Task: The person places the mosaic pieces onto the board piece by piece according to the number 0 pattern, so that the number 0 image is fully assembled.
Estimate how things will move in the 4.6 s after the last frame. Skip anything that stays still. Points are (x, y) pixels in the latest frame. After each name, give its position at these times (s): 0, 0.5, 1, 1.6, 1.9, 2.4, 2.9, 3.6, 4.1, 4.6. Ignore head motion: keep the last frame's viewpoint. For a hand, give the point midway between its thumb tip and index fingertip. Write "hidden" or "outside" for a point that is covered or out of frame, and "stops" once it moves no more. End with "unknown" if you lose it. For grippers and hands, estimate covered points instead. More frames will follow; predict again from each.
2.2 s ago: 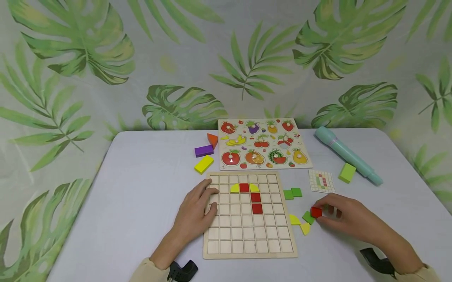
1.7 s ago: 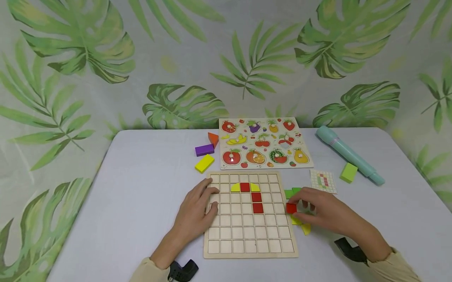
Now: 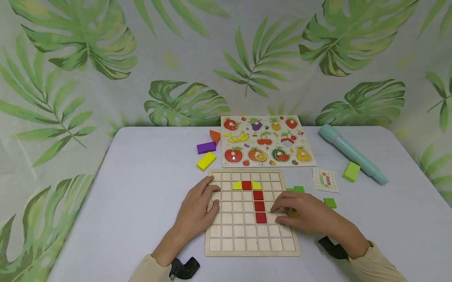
yellow quarter-circle tile: (296, 219) (296, 219) (297, 217) (300, 210) (301, 210) (299, 211) (298, 211) (268, 226) (263, 229) (262, 229)
right hand: (275, 217) (294, 216) (297, 217) (298, 210) (300, 212) (301, 212) (295, 214) (266, 227) (261, 231) (263, 228)

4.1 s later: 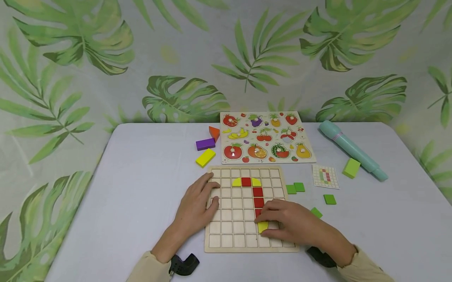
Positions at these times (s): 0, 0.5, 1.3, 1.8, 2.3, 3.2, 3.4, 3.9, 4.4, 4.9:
green square tile: (291, 189) (291, 189) (291, 189) (292, 189) (293, 189) (260, 211) (252, 219) (250, 226) stops
right hand: (260, 228) (263, 225) (289, 199) (292, 190) (294, 191) (260, 213) (253, 220) (250, 228) (254, 226) (254, 237)

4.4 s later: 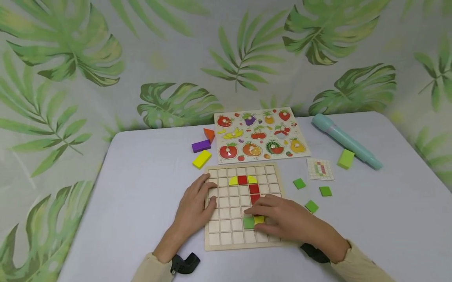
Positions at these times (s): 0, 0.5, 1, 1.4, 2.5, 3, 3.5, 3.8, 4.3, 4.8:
yellow quarter-circle tile: (307, 217) (307, 217) (307, 217) (307, 217) (299, 213) (299, 211) (279, 211) (257, 212) (237, 222) (237, 223)
left hand: (219, 191) (218, 192) (213, 193) (212, 195) (209, 204) (209, 204) stops
right hand: (251, 223) (252, 233) (253, 234) (286, 216) (299, 216) (297, 213) (278, 214) (258, 216) (237, 224) (238, 227)

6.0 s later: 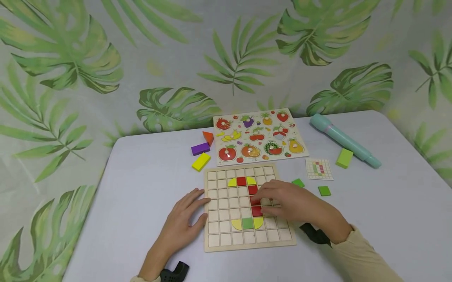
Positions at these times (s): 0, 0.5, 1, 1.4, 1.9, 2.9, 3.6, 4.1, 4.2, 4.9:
green square tile: (298, 183) (298, 183) (298, 183) (299, 182) (295, 181) (250, 195) (236, 213) stops
right hand: (260, 207) (281, 189) (295, 182) (299, 183) (296, 183) (251, 197) (238, 215) (235, 215) (237, 215) (264, 195)

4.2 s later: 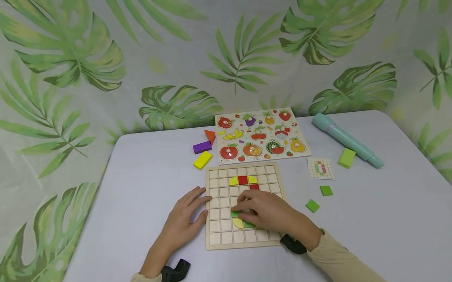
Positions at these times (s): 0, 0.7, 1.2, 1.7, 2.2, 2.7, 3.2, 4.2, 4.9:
green square tile: (312, 205) (312, 205) (312, 205) (312, 205) (306, 200) (282, 191) (257, 191) (236, 201) (235, 202)
right hand: (238, 214) (266, 194) (299, 196) (312, 204) (305, 201) (282, 193) (258, 193) (236, 202) (240, 203)

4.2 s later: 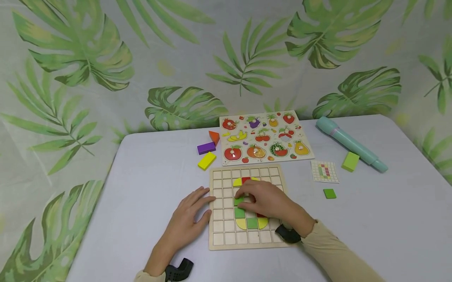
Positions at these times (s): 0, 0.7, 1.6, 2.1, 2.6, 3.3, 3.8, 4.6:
green square tile: (330, 193) (330, 193) (330, 193) (330, 193) (330, 193) (312, 188) (275, 181) (240, 191)
right hand: (240, 203) (243, 203) (282, 195) (313, 195) (331, 195) (313, 189) (277, 182) (243, 192)

